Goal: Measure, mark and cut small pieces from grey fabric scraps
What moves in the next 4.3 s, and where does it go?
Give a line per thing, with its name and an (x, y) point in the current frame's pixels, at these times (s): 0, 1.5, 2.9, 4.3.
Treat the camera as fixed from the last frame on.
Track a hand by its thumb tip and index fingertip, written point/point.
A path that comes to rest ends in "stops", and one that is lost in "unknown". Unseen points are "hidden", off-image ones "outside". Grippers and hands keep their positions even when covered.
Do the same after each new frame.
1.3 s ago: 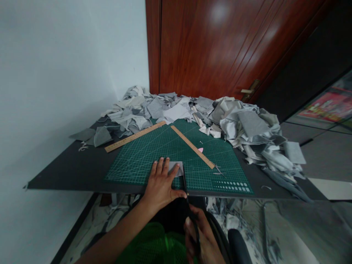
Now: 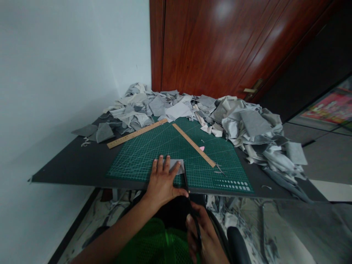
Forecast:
black tailor's scissors: (190, 205) (190, 206) (191, 197) (189, 196)
right hand: (189, 213)/(187, 206) (189, 216)/(187, 207) (192, 205)/(191, 199) (186, 202)/(189, 195)

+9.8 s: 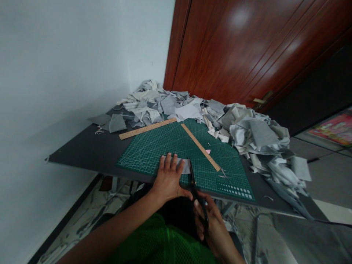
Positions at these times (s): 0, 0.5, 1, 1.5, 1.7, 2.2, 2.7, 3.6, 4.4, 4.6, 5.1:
black tailor's scissors: (196, 193) (196, 193) (196, 193) (195, 193) (196, 195) (219, 205) (234, 206) (233, 151) stops
small grey fabric rectangle: (179, 165) (179, 165) (179, 165) (179, 165) (178, 165) (177, 164) (177, 163) (190, 143) (186, 143) (187, 138) (188, 132)
left hand: (195, 196)/(182, 161) (194, 196)/(182, 161) (194, 196)/(183, 161) (194, 197)/(182, 161) (194, 195)/(183, 160) (191, 202)/(190, 169) (195, 208)/(191, 170) (192, 128)/(190, 140) (184, 142)/(187, 131) (189, 136)/(186, 126) (190, 129)/(188, 129)
right hand: (195, 201)/(195, 195) (196, 202)/(196, 196) (196, 202)/(196, 195) (195, 202)/(195, 195) (199, 202)/(196, 197) (220, 214)/(217, 205) (235, 215)/(231, 205) (233, 152)/(228, 148) (190, 142)/(189, 131) (190, 141)/(191, 129) (197, 136)/(192, 134)

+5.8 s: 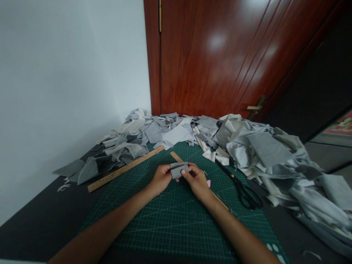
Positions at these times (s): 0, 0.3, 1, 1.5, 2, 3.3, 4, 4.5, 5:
small grey fabric rectangle: (179, 170) (182, 170) (182, 172) (182, 173) (181, 173) (180, 179) (181, 175) (182, 175) (181, 178)
left hand: (183, 171)/(184, 170) (182, 170)/(185, 172) (183, 169)/(183, 170) (182, 170)/(182, 170) (181, 169)/(180, 170) (181, 172)/(181, 173) (180, 170)/(177, 173) (182, 172)/(179, 176) (182, 170)/(182, 173)
right hand: (182, 170)/(183, 175) (184, 168)/(185, 171) (184, 170)/(189, 165) (183, 170)/(185, 168) (185, 169)/(186, 170) (183, 171)/(181, 169) (186, 168)/(186, 175) (188, 168)/(184, 171) (185, 170)/(181, 173)

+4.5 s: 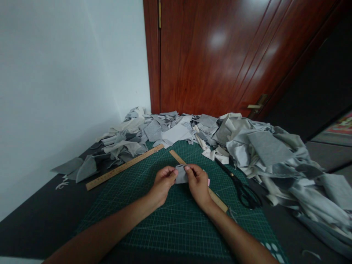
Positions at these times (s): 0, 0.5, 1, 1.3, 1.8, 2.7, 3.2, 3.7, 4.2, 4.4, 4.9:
left hand: (181, 171)/(178, 175) (181, 169)/(181, 172) (177, 167)/(176, 172) (176, 167)/(176, 171) (176, 164)/(173, 170) (175, 164)/(179, 167) (180, 172)/(179, 175) (180, 171)/(178, 173) (179, 168)/(177, 174) (179, 168)/(176, 174) (179, 169)/(176, 171)
right hand: (187, 167)/(183, 170) (184, 169)/(180, 172) (182, 171)/(179, 171) (183, 172)/(179, 168) (186, 174)/(178, 166) (181, 172)/(181, 174) (178, 174)/(177, 174) (180, 170)/(178, 173) stops

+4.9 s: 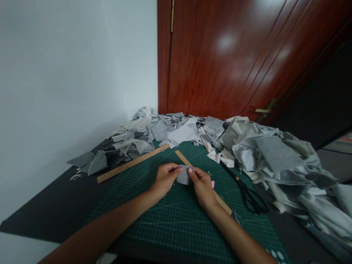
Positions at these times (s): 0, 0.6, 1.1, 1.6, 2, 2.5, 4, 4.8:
small grey fabric rectangle: (184, 175) (184, 174) (186, 175) (181, 167) (185, 177) (185, 175) (187, 177) (184, 172)
right hand: (188, 169)/(184, 170) (191, 167)/(189, 173) (192, 169)/(189, 173) (197, 170)/(190, 162) (191, 176)/(182, 175) (186, 172)/(188, 179) (190, 169)/(188, 174) (188, 169)/(189, 169)

